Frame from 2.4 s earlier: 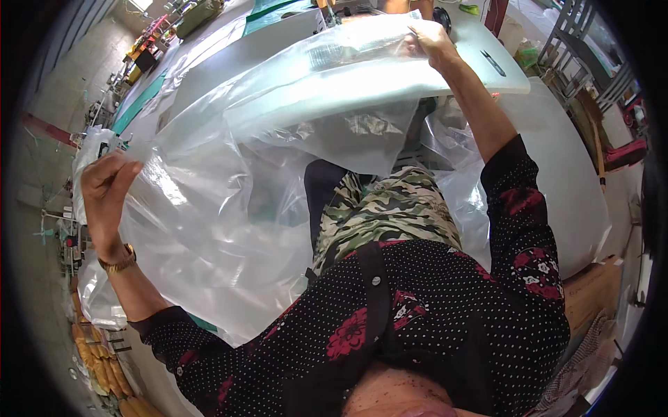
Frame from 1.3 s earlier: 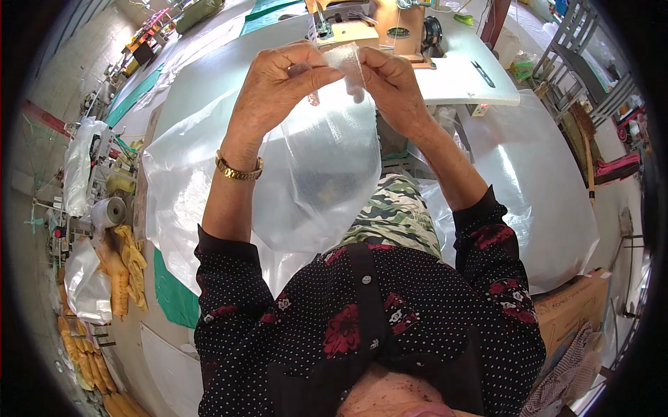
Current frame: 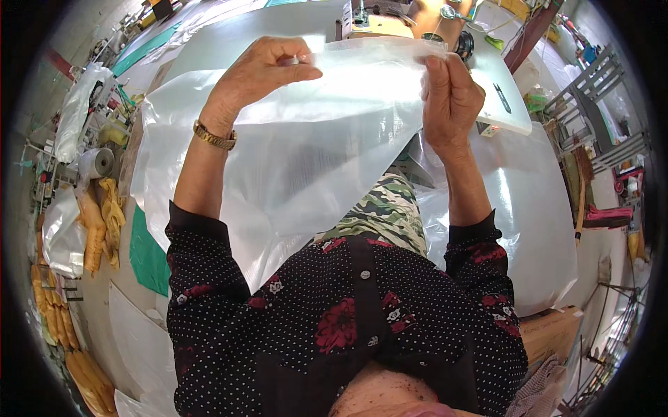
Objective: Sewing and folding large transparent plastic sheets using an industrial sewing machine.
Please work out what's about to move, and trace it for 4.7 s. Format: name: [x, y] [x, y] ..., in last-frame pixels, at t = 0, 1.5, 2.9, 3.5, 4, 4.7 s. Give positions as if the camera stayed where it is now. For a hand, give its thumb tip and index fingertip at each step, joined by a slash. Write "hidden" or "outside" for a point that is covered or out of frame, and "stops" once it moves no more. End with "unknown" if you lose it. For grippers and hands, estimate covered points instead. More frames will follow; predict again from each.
large transparent plastic sheet: [287, 156] [253, 135] [242, 116] [307, 175] [306, 171] [298, 178]
left hand: [319, 72]/[300, 71] outside unknown
right hand: [422, 59]/[420, 67] [308, 142]/[305, 141] [388, 220]/[403, 207] [360, 168]/[356, 160] [338, 91]/[339, 115] [343, 90]/[348, 72]

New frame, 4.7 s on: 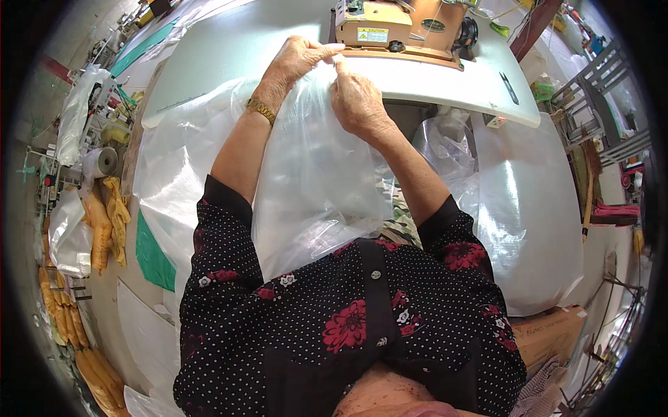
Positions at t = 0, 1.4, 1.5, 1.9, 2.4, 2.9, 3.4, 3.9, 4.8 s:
large transparent plastic sheet: [292, 177] [297, 151] [297, 150] [302, 135] [311, 108] [306, 108] [307, 110] [304, 109] [288, 115]
left hand: [338, 54]/[329, 61] [353, 31]/[348, 39] [357, 28]/[350, 35] [359, 23]/[347, 32] [360, 12]/[357, 17] [338, 18]/[335, 14] [342, 13]/[338, 8] [342, 11]/[338, 7] [330, 46]/[328, 18]
right hand: [335, 83]/[340, 64] [351, 59]/[356, 65] [353, 60]/[356, 65] [358, 39]/[359, 45] [362, 26]/[363, 16] [356, 32]/[354, 23] [356, 28]/[354, 19] [356, 25]/[356, 19] [361, 21]/[361, 13]

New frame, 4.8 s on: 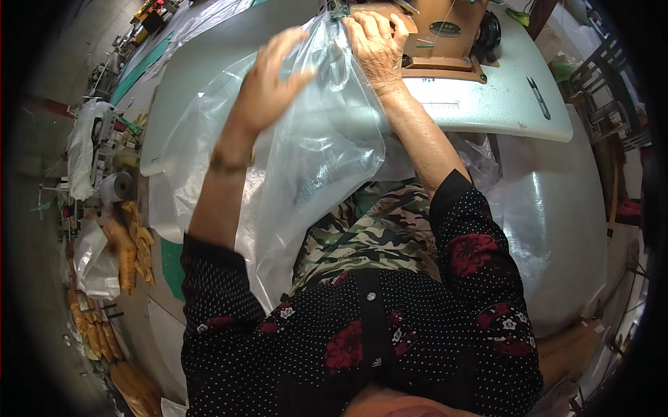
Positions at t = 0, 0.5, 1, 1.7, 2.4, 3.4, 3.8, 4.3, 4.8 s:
large transparent plastic sheet: [282, 162] [266, 179] [254, 198] [258, 211] [253, 228] [251, 243] [241, 233] [186, 183] [230, 208]
left hand: [313, 77]/[305, 38] [266, 287]/[252, 278] [186, 312]/[186, 310] [212, 252]/[205, 239] [304, 257]/[307, 249] [320, 274]/[322, 266] [239, 255]/[237, 251] [241, 277]/[241, 279] [301, 232]/[301, 224]
right hand: [351, 29]/[349, 20] [359, 33]/[357, 20] [346, 191]/[335, 180] [322, 295]/[304, 293] [409, 157]/[428, 145] [331, 315]/[340, 310] [324, 220]/[331, 183] [178, 225]/[166, 187] [317, 267]/[320, 261]

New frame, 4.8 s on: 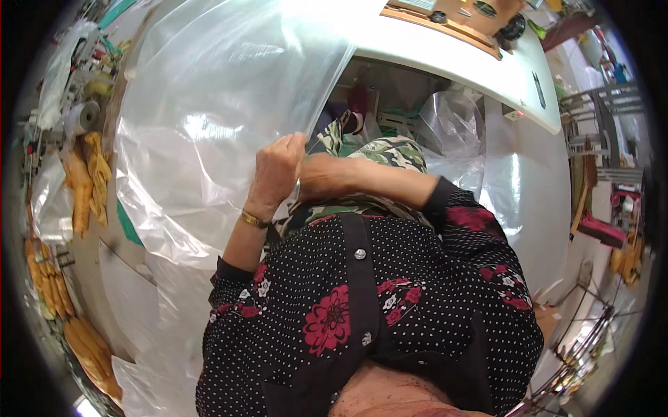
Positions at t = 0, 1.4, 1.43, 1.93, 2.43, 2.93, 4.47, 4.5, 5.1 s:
large transparent plastic sheet: [224, 115] [209, 165] [210, 164] [207, 154] [221, 119] [231, 106] [277, 37] [272, 38] [250, 91]
left hand: [302, 147]/[304, 139] [299, 139]/[301, 122] [299, 141]/[301, 122] [310, 139]/[319, 117] [299, 131]/[311, 119] [296, 138]/[308, 122] [390, 17]/[383, 15] [389, 11]/[385, 8] [279, 163]/[272, 158]
right hand: [306, 194]/[308, 189] [319, 112]/[322, 106] [318, 111]/[321, 105] [322, 105]/[330, 95] [354, 53]/[370, 38] [374, 15]/outside outside outside [411, 20]/[412, 9]

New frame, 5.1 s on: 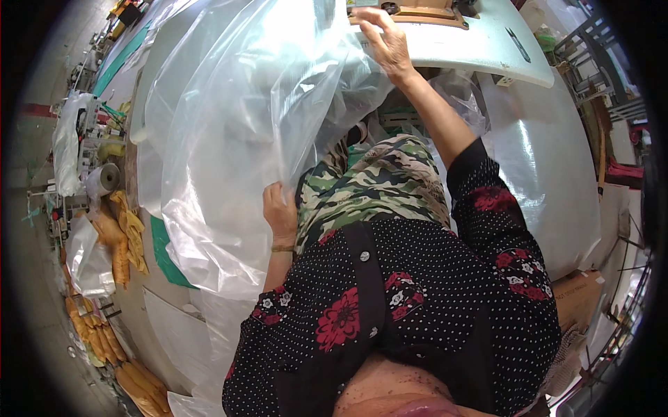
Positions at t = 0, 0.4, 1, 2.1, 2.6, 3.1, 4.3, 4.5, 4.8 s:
large transparent plastic sheet: [245, 130] [243, 145] [250, 149] [246, 167] [214, 145] [224, 154] [234, 207] [231, 212] [231, 212]
left hand: [289, 189]/[280, 187] [225, 244]/[240, 237] [248, 225]/[249, 229] [300, 194]/[293, 170] [265, 188]/[259, 183] [253, 199]/[250, 195] [277, 223]/[279, 214] [288, 223]/[288, 209] [287, 220]/[293, 210]
right hand: [359, 24]/[358, 13] [382, 97]/[393, 80] [296, 239]/[302, 243] [391, 134]/[397, 134] [355, 206]/[363, 201] [305, 204]/[309, 202] [295, 213]/[292, 211] [295, 218]/[292, 215] [298, 225]/[291, 219]

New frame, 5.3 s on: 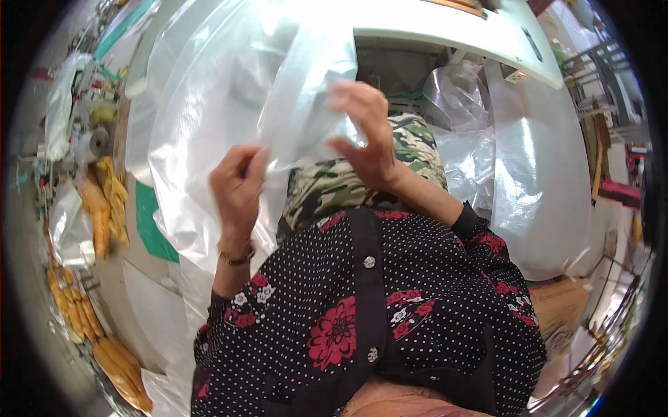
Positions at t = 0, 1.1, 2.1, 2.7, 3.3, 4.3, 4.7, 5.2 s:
large transparent plastic sheet: [240, 104] [245, 146] [231, 183] [226, 166] [240, 113] [242, 79] [248, 81] [266, 72]
left hand: [262, 150]/[262, 154] [330, 155]/[329, 159] [314, 168]/[307, 142] [317, 159]/[315, 133] [310, 156]/[318, 137] [286, 160]/[289, 140] [300, 169]/[308, 143] [341, 163]/[353, 147]
right hand: [330, 131]/[341, 98] [344, 131]/[332, 129] [334, 135]/[326, 135] [320, 134]/[328, 121] [337, 102]/[344, 85] [343, 43]/[349, 29] [355, 22]/[352, 4] outside

